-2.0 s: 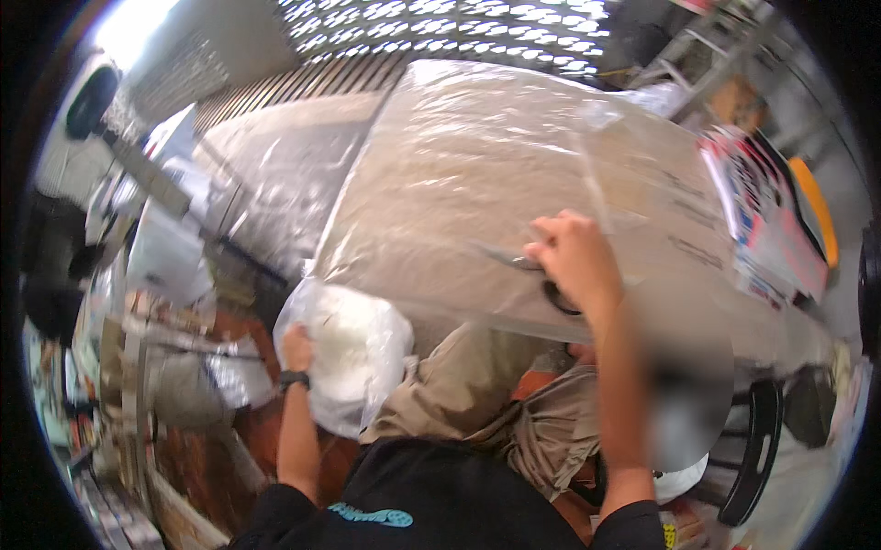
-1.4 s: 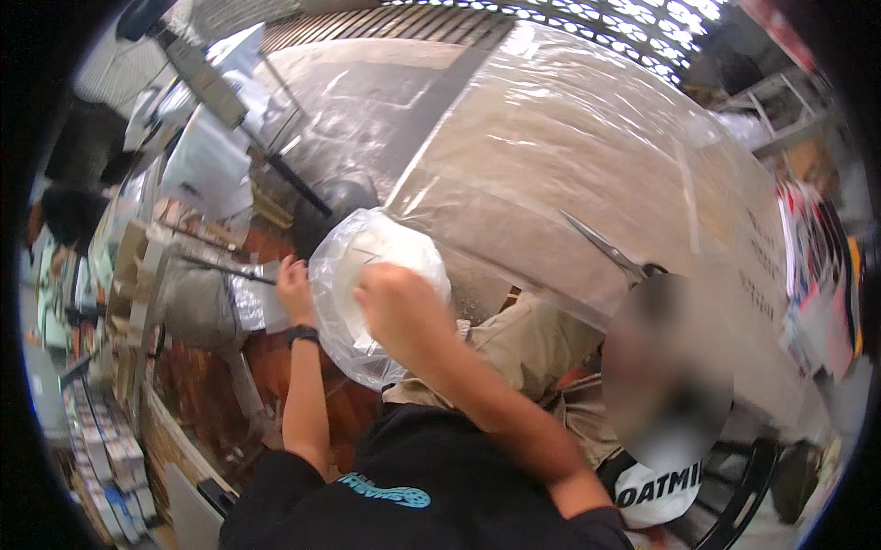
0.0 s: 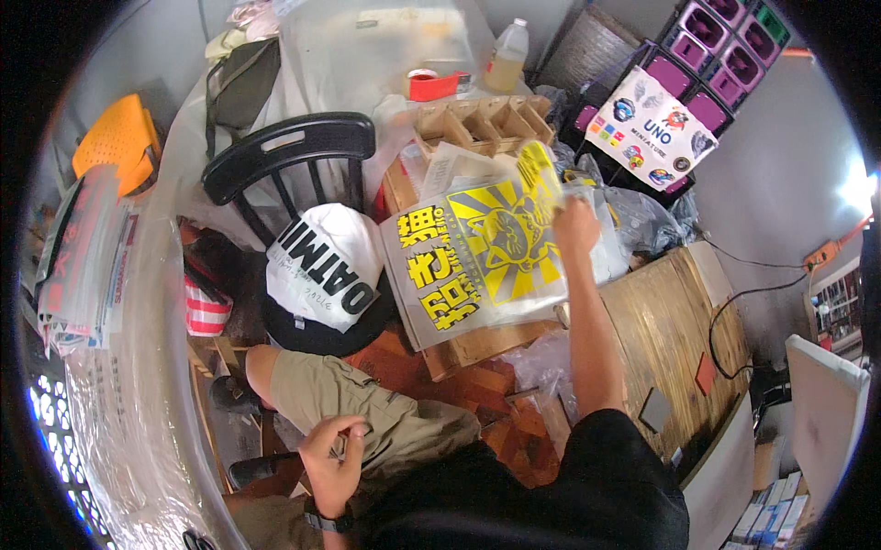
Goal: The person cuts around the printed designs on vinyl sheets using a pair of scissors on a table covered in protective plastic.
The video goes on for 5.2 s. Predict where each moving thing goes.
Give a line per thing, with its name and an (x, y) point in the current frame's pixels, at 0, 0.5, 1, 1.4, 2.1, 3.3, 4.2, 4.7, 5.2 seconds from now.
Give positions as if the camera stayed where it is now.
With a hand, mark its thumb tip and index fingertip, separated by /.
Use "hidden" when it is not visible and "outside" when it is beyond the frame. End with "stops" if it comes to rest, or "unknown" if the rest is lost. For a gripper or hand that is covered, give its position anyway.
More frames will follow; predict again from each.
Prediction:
black-handled scissors: (198, 542) (198, 542) (198, 542) (198, 542) (198, 542) hidden (163, 425) (234, 426) (252, 445)
vinyl sheet with yellow lucky cat print: (479, 250) (300, 394) (306, 439) (303, 462) (257, 482) outside hidden outside (176, 543)
black cloth: hidden (506, 217) (510, 229) (522, 104) hidden (52, 237) stops
left hand: (353, 427)/(350, 417) (249, 423)/(235, 407) (255, 493)/(240, 479) (297, 501)/(282, 486) (290, 527)/(267, 503) unknown
right hand: (554, 212)/(559, 210) (433, 252)/(435, 250) (546, 205)/(547, 207) (565, 23)/(534, 20) unknown

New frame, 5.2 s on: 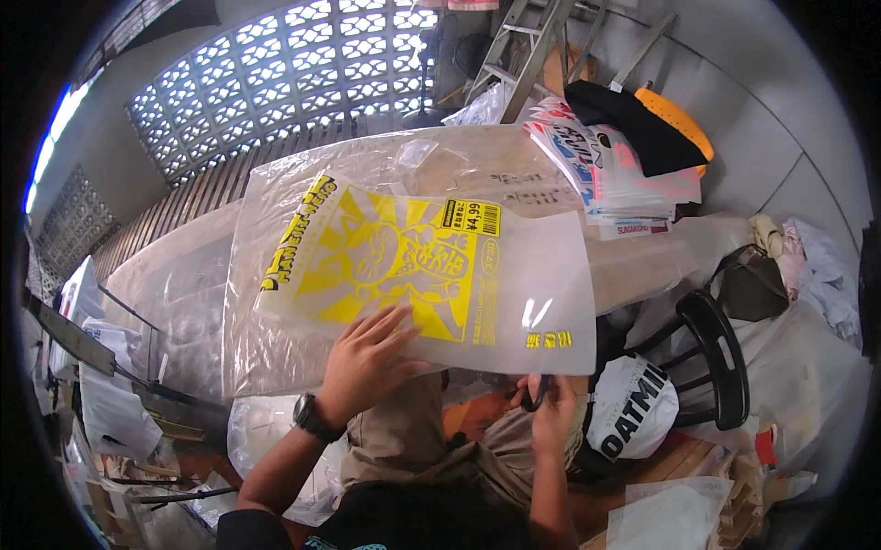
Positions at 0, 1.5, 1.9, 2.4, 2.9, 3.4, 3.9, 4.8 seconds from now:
black-handled scissors: (538, 392) (527, 342) (394, 279) (270, 459) (357, 464) (423, 430) (406, 419) (411, 420)
vinyl sheet with yellow lucky cat print: (413, 275) (312, 213) (293, 226) (293, 277) (311, 284) (328, 297) stops
left hand: (416, 357)/(414, 336) (316, 165)/(308, 165) (288, 231)/(272, 210) (284, 295)/(277, 242) (312, 311)/(298, 267) (356, 354)/(325, 307) (359, 353)/(325, 307) (374, 369)/(327, 306)
right hand: (531, 376)/(533, 367) (502, 365)/(513, 335) (417, 291)/(401, 268) (291, 470)/(284, 457) (381, 493)/(368, 460) (414, 470)/(413, 451) (383, 445)/(395, 426) (387, 450)/(401, 427)

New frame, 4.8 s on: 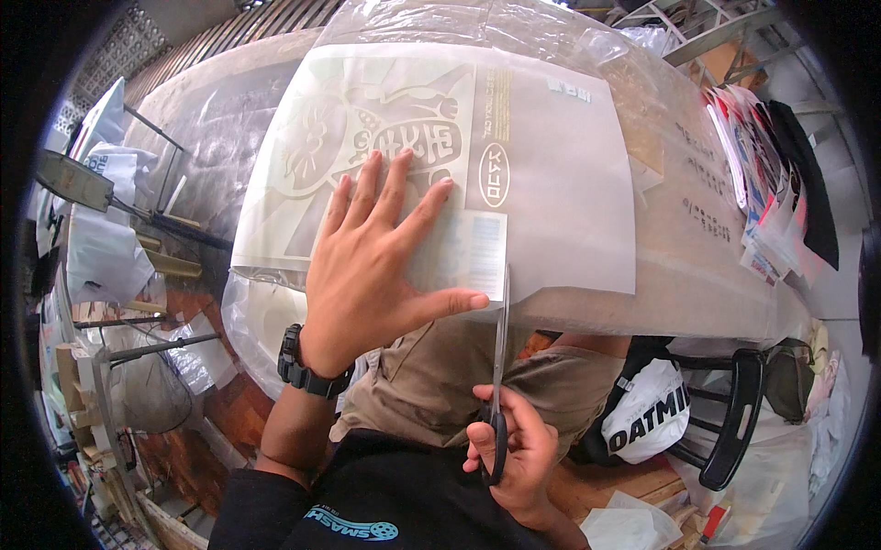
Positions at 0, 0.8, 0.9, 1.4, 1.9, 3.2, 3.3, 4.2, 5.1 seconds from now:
black-handled scissors: (498, 385) (506, 356) (506, 351) (512, 329) (514, 301) (520, 210) (518, 200) (515, 151) (523, 133)
vinyl sheet with yellow lucky cat print: (440, 172) (423, 171) (426, 170) (423, 167) hidden (444, 149) (441, 149) (434, 147) (417, 150)
right hand: (462, 426)/(479, 386) (468, 398)/(511, 332) (471, 391)/(513, 328) (480, 361)/(518, 304) (491, 320)/(519, 279) (497, 214)/(514, 196) (497, 204)/(514, 191) (496, 135)/(514, 140) (507, 118)/(519, 125)

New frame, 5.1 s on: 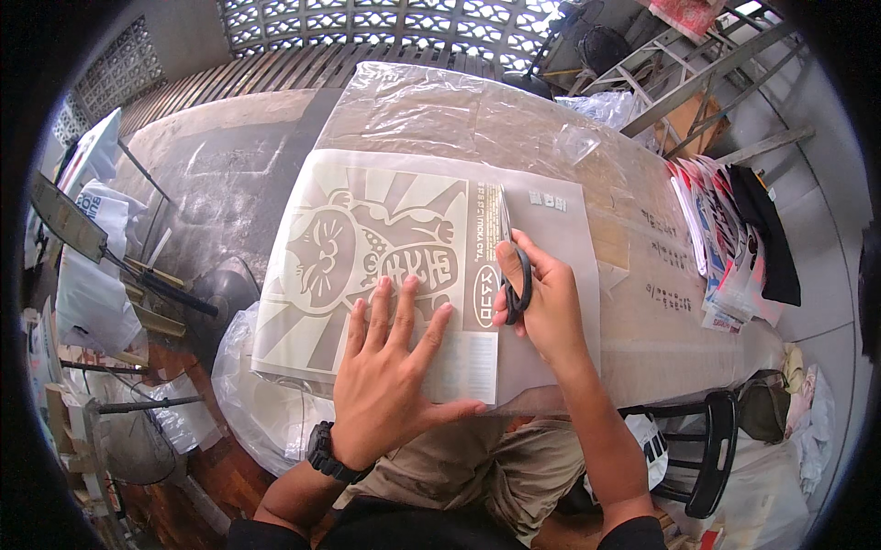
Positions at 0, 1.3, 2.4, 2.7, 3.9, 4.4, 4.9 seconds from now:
black-handled scissors: (511, 250) (568, 441) (535, 484) (573, 460) (500, 445) (479, 463) (504, 467)
vinyl sheet with yellow lucky cat print: (420, 268) (371, 256) (383, 285) (166, 288) (161, 214) (348, 265) (388, 276)
left hand: (481, 409)/(444, 309) (349, 360)/(346, 300) (401, 419)/(435, 375) unknown
right hand: (501, 245)/(505, 237) (547, 454)/(553, 421) (523, 542)/(504, 488) (559, 506)/(544, 452) (485, 481)/(479, 442) (469, 493)/(468, 462) (494, 498)/(479, 477)

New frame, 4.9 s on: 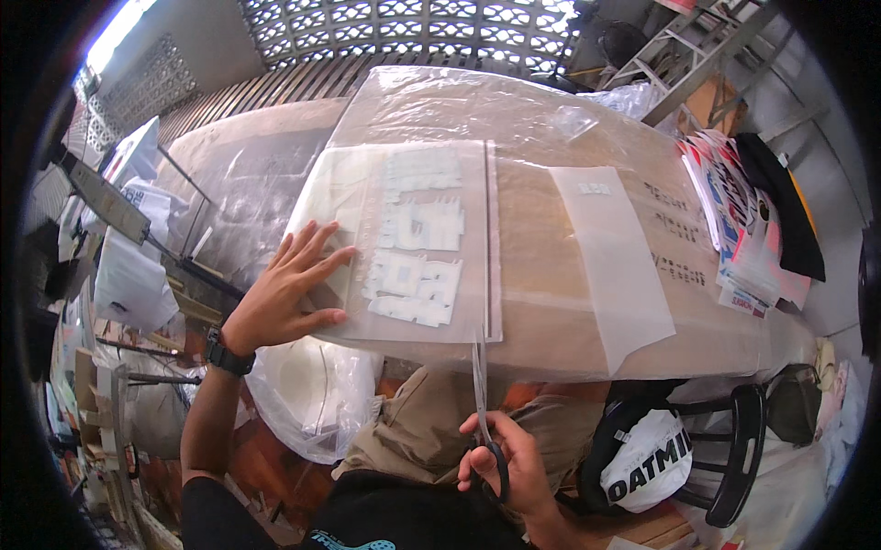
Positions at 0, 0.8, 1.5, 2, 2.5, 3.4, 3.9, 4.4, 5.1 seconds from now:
black-handled scissors: (485, 426) (463, 428) (464, 431) (470, 418) (470, 379) (472, 314) (474, 286) (476, 246) (509, 278)
left hand: (353, 318)/(352, 248) (436, 334)/(415, 266) (451, 352)/(427, 270) (454, 351)/(428, 270) (455, 353)/(429, 270) (451, 347)/(428, 271) (452, 352)/(431, 273) (456, 358)/(431, 273) (431, 369)/(427, 302)
right hand: (467, 453)/(463, 438) (429, 451)/(444, 441) (424, 454)/(445, 445) (434, 447)/(482, 377) (432, 397)/(483, 344) (438, 315)/(478, 292) (439, 280)/(478, 264) (440, 234)/(480, 226) (508, 310)/(517, 256)

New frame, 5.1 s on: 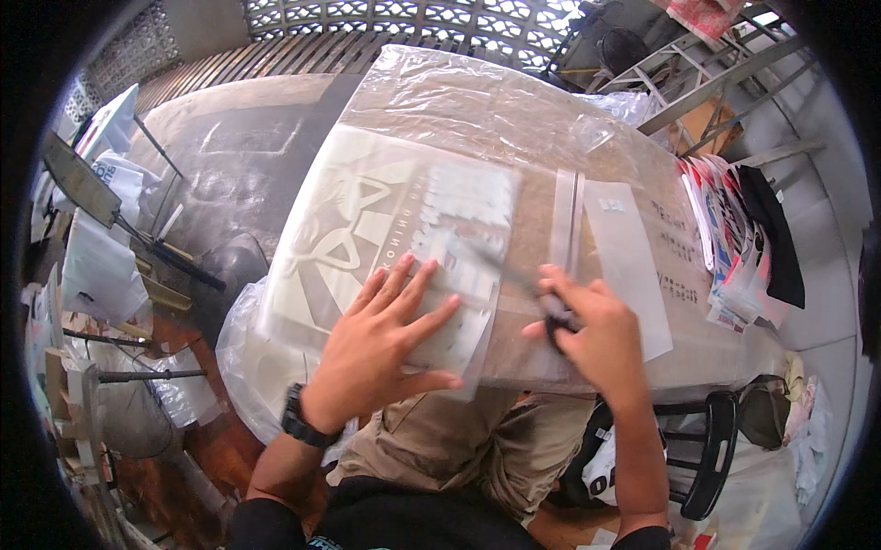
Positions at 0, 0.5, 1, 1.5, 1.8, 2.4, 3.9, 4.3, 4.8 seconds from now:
black-handled scissors: (534, 291) (554, 417) (487, 445) (484, 438) (484, 442) (482, 435) (478, 340) (486, 284) (466, 352)
vinyl sheet with yellow lucky cat print: (388, 250) (390, 225) (377, 236) (368, 235) (372, 234) hidden (367, 230) stops
left hand: (452, 383)/(449, 312) (357, 329)/(360, 275) (454, 347)/(431, 277) (457, 351)/(432, 278) (461, 352)/(431, 278) unknown
right hand: (531, 323)/(544, 269) (529, 467)/(531, 426) (469, 481)/(462, 454) (454, 471)/(462, 452) (455, 470)/(461, 455) (450, 473)/(482, 415) (453, 351)/(480, 313) (460, 281)/(488, 255) (483, 360)/(479, 295)

